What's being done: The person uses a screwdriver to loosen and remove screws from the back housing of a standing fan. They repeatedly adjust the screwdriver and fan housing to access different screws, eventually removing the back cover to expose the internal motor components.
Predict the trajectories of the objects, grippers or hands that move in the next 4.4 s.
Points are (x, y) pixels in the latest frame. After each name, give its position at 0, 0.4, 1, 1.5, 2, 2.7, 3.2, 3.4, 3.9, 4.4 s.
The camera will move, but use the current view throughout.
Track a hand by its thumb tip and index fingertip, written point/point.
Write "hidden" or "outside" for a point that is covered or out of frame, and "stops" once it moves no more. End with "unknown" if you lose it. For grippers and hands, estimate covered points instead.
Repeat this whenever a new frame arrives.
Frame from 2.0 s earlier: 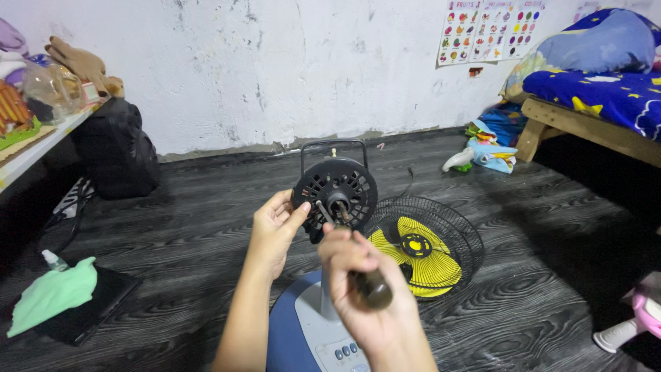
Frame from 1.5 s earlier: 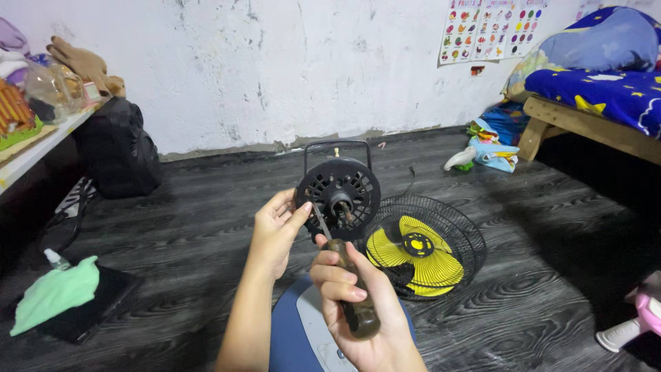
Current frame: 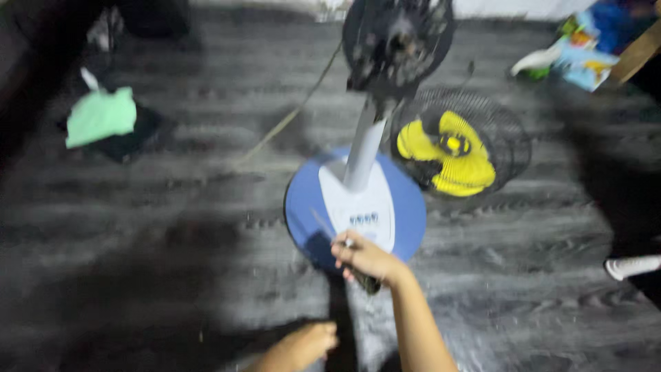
screwdriver with brown handle: (348, 258) (326, 208) (357, 47) (395, 56) (370, 127) (367, 122) (383, 94) (382, 89) (368, 100) (363, 106)
small metal screw: hidden hidden outside outside (351, 47) (372, 38) (371, 36) (372, 34) (370, 25) (369, 33)
left hand: (325, 354)/(332, 342) (289, 186)/(290, 185) outside outside (345, 37)/(345, 39) (364, 48)/(371, 53) (364, 44)/(371, 50) (363, 44)/(373, 51) (359, 30)/(363, 49) (365, 26)/(370, 49)
right hand: (335, 249)/(336, 247) (316, 213)/(309, 194) (351, 65)/(347, 19) (389, 77)/(389, 32) (387, 122)/(368, 112) (361, 136)/(370, 111) (399, 80)/(376, 68) (398, 75)/(374, 61) (389, 82)/(354, 67) (368, 96)/(351, 101)

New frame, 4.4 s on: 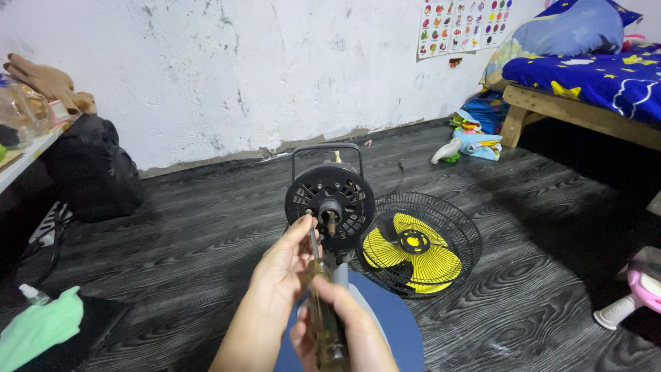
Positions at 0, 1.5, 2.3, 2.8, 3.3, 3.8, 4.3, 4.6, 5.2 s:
screwdriver with brown handle: (322, 289) (317, 283) (329, 284) (320, 284) (328, 276) (316, 283) (282, 271) (282, 255) (281, 260)
left hand: (305, 210)/(313, 224) (294, 218)/(275, 198) (306, 216)/(292, 200) (304, 215)/(291, 200) (302, 218)/(291, 201) (298, 220)/(281, 194) (282, 280)/(265, 248) (291, 288)/(277, 238) (295, 281)/(277, 250)
right hand: (324, 280)/(310, 286) (328, 273)/(289, 275) (347, 265)/(321, 266) (331, 259)/(301, 266) (346, 243)/(316, 256) (331, 245)/(296, 237) (313, 248)/(285, 242) (307, 246)/(279, 241) (299, 244)/(274, 247)

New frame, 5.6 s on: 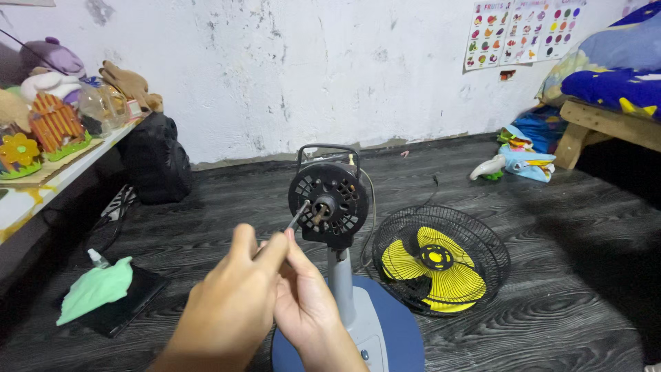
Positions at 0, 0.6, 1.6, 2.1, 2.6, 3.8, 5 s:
screwdriver with brown handle: (286, 232) (269, 247) (261, 246) (265, 251) (278, 229) (267, 251) (264, 251)
left hand: (276, 279)/(281, 239) (267, 268)/(260, 244) (268, 238)/(250, 217) (267, 257)/(264, 253) (251, 272)/(267, 224) (277, 259)/(271, 233) (269, 262)/(262, 246)
right hand: (292, 234)/(273, 239) (368, 146)/(364, 163) (346, 147)/(333, 144) stops

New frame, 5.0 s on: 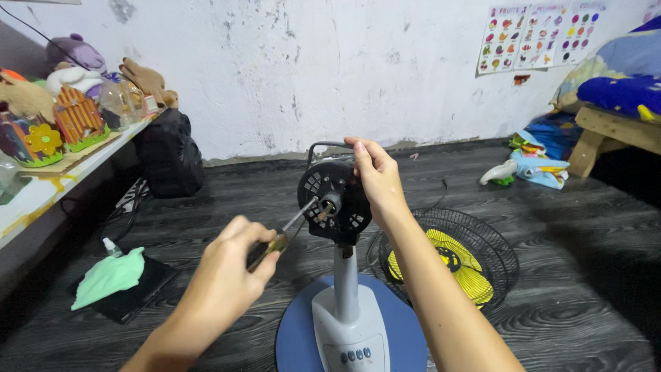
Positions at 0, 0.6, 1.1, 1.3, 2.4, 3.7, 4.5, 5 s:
screwdriver with brown handle: (275, 244) (278, 236) (266, 245) (267, 242) (280, 239) (288, 239) (285, 240) (300, 242)
left hand: (278, 254)/(273, 239) (272, 267)/(280, 240) (256, 235)/(268, 243) (255, 232)/(274, 240) (286, 254)/(286, 222) (288, 257)/(280, 222) (284, 253)/(279, 222) (302, 260)/(288, 220)

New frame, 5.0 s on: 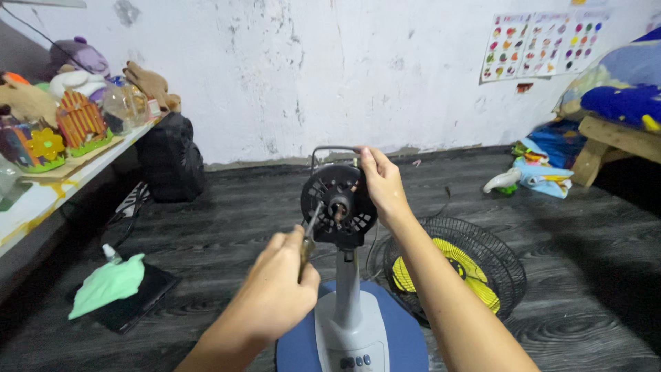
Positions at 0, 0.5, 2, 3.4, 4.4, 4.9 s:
screwdriver with brown handle: (307, 246) (369, 256) (336, 244) (352, 244) (340, 248) (355, 253)
small metal screw: (321, 204) (323, 205) (310, 207) (310, 215) (313, 213) (317, 213)
left hand: (309, 264)/(295, 225) (380, 246)/(372, 236) (316, 213)/(318, 204) (309, 172)/(317, 187) (315, 214)/(316, 208) (316, 212)/(315, 205)
right hand: (366, 150)/(354, 150) (360, 146)/(345, 151) (333, 267)/(346, 250) (360, 266)/(361, 245) (345, 281)/(349, 245) (365, 251)/(360, 252)

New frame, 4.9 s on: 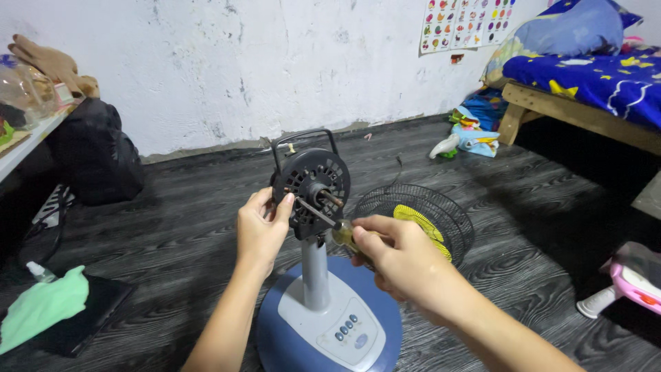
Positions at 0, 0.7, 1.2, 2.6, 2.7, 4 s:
screwdriver with brown handle: (344, 234) (338, 233) (347, 233) (370, 202) (369, 198) (386, 306)
left hand: (291, 198)/(288, 191) (292, 199)/(290, 191) (295, 199)/(292, 192) (291, 180)/(284, 183) (291, 180)/(284, 183) (241, 341)/(244, 341)
right hand: (355, 231)/(347, 232) (364, 264)/(352, 225) (357, 229)/(350, 243) (377, 223)/(375, 189) (375, 221)/(373, 187) (396, 324)/(389, 299)

